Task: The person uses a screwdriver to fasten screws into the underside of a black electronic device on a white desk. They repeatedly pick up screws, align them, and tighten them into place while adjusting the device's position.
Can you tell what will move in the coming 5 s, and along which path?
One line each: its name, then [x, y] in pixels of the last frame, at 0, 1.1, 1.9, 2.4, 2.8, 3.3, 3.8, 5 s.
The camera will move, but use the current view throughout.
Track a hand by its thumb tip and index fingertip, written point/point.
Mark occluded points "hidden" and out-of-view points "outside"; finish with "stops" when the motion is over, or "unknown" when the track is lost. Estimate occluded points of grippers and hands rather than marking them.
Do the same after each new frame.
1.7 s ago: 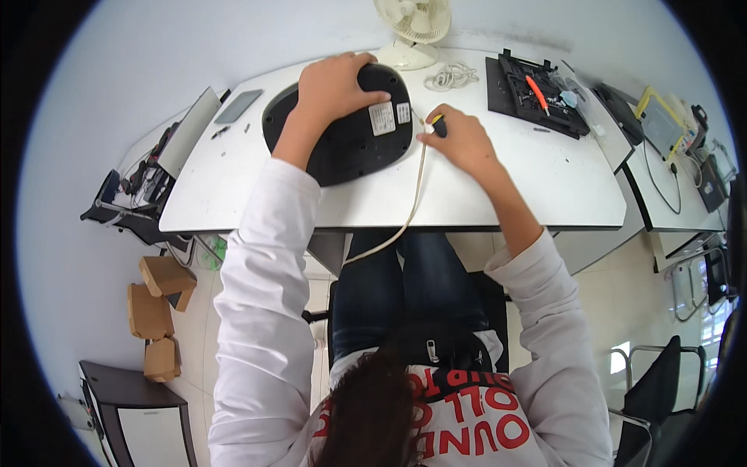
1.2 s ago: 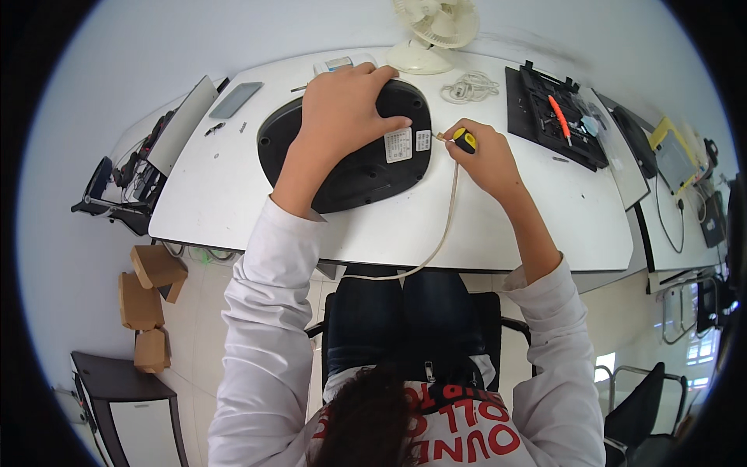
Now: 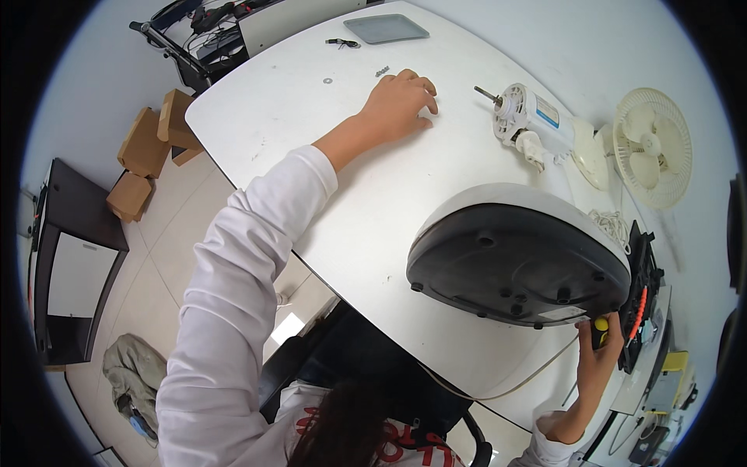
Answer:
black and yellow screwdriver: [600, 332] [591, 321] [613, 399] [618, 440] [617, 432] [602, 449] [591, 455] [567, 416]
small silver screw: hidden [565, 364] [583, 343] [583, 349] [579, 352] [571, 360] [551, 364] [558, 343]
left hand: [427, 121]/[431, 113] [552, 364]/[564, 358] [581, 343]/[584, 333] [580, 346]/[587, 337] [577, 347]/[583, 339] [570, 354]/[568, 352] [550, 354]/[550, 359] [407, 287]/[399, 248]

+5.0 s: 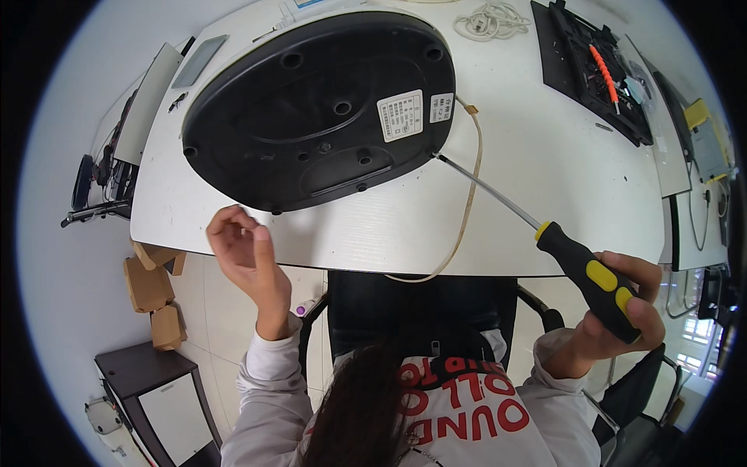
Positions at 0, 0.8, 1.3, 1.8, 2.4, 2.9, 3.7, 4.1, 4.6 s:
black and yellow screwdriver: [549, 236] [509, 252] [496, 285] [483, 269] [497, 258] [501, 257] [496, 269] [501, 250] [488, 276]
left hand: [264, 221]/[235, 201] [291, 181]/[273, 159] [297, 162]/[281, 140] stops
right hand: [577, 330]/[633, 299] [518, 308]/[560, 298] [516, 314]/[542, 297] [493, 299]/[519, 287] [525, 286]/[549, 268] [526, 287]/[548, 270] [528, 295]/[554, 280] [521, 279]/[559, 260] [512, 302]/[536, 281]

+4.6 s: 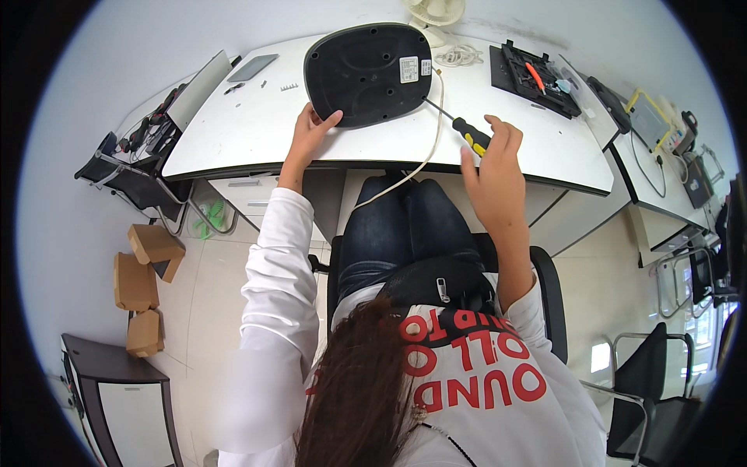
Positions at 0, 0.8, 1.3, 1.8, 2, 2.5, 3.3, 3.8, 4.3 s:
left hand: [341, 111]/[331, 105] [341, 111]/[330, 108] [341, 110]/[330, 108] [341, 111]/[330, 106] [339, 112]/[328, 107] [340, 111]/[329, 108] [324, 106]/[305, 104] [465, 130]/[486, 137] [460, 127]/[489, 131]
right hand: [478, 140]/[487, 125] [487, 144]/[504, 123] [478, 145]/[480, 124] [482, 146]/[487, 121] [489, 149]/[489, 123] [478, 149]/[485, 121] [471, 146]/[487, 127] [475, 154]/[492, 130] [479, 154]/[500, 144]

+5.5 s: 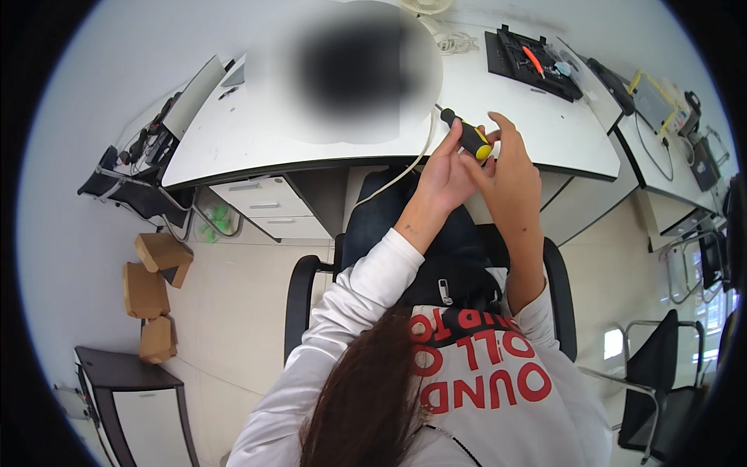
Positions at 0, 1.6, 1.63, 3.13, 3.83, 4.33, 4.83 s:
left hand: [450, 120]/[478, 126] [435, 122]/[464, 124] [435, 123]/[464, 123] [440, 116]/[465, 125] [442, 121]/[465, 122] [441, 125]/[464, 124] [436, 122]/[459, 123]
right hand: [469, 153]/[488, 138] [454, 149]/[478, 135] [453, 149]/[477, 136] [470, 152]/[485, 138] [469, 152]/[492, 136] [466, 148]/[486, 146] [465, 154]/[487, 144]

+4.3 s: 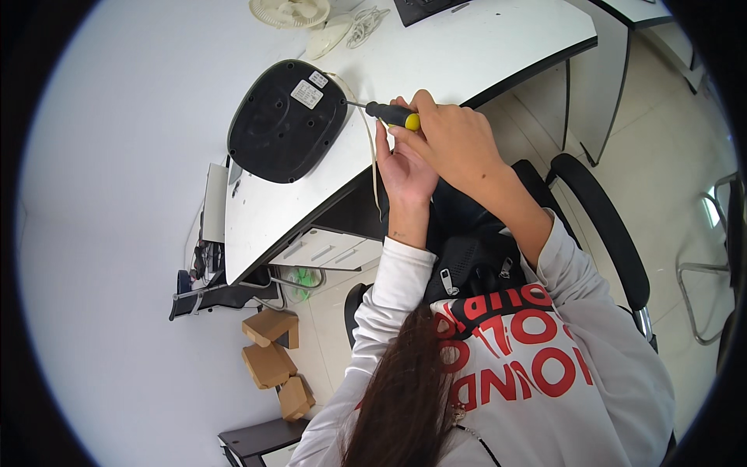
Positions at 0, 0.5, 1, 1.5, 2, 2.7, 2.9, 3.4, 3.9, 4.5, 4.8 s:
left hand: [375, 122]/[393, 104] [370, 123]/[391, 107] [370, 120]/[387, 104] [368, 121]/[384, 103] [375, 118]/[393, 105] [383, 121]/[401, 100] [391, 116]/[408, 95] [395, 120]/[417, 99] [401, 120]/[417, 101] [400, 124]/[410, 111] [396, 124]/[412, 103]
right hand: [399, 133]/[422, 113] [402, 139]/[415, 113] [401, 135]/[415, 114] [405, 133]/[418, 113] [404, 128]/[416, 109] [414, 130]/[432, 113] [416, 131]/[417, 103] [416, 112]/[443, 110] [414, 133]/[426, 108] [415, 127]/[445, 120] [416, 125]/[444, 124]

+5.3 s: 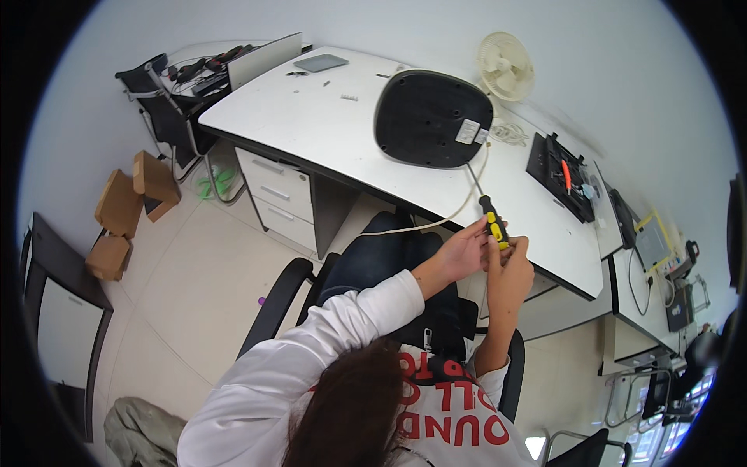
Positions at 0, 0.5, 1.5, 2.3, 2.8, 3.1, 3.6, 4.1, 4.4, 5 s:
left hand: [483, 218]/[503, 225] [479, 215]/[494, 221] [474, 215]/[493, 216] [468, 208]/[492, 216] [471, 216]/[491, 219] [474, 210]/[492, 214] [473, 213]/[493, 215] [474, 216]/[491, 214] [469, 213]/[487, 212] [468, 210]/[484, 213]
right hand: [492, 240]/[508, 246] [499, 235]/[504, 256] [502, 232]/[485, 253] [503, 233]/[486, 243] [486, 236]/[478, 237] [479, 239]/[498, 233] [490, 233]/[500, 245] [493, 233]/[490, 255] [490, 233]/[470, 254] [493, 244]/[491, 247]

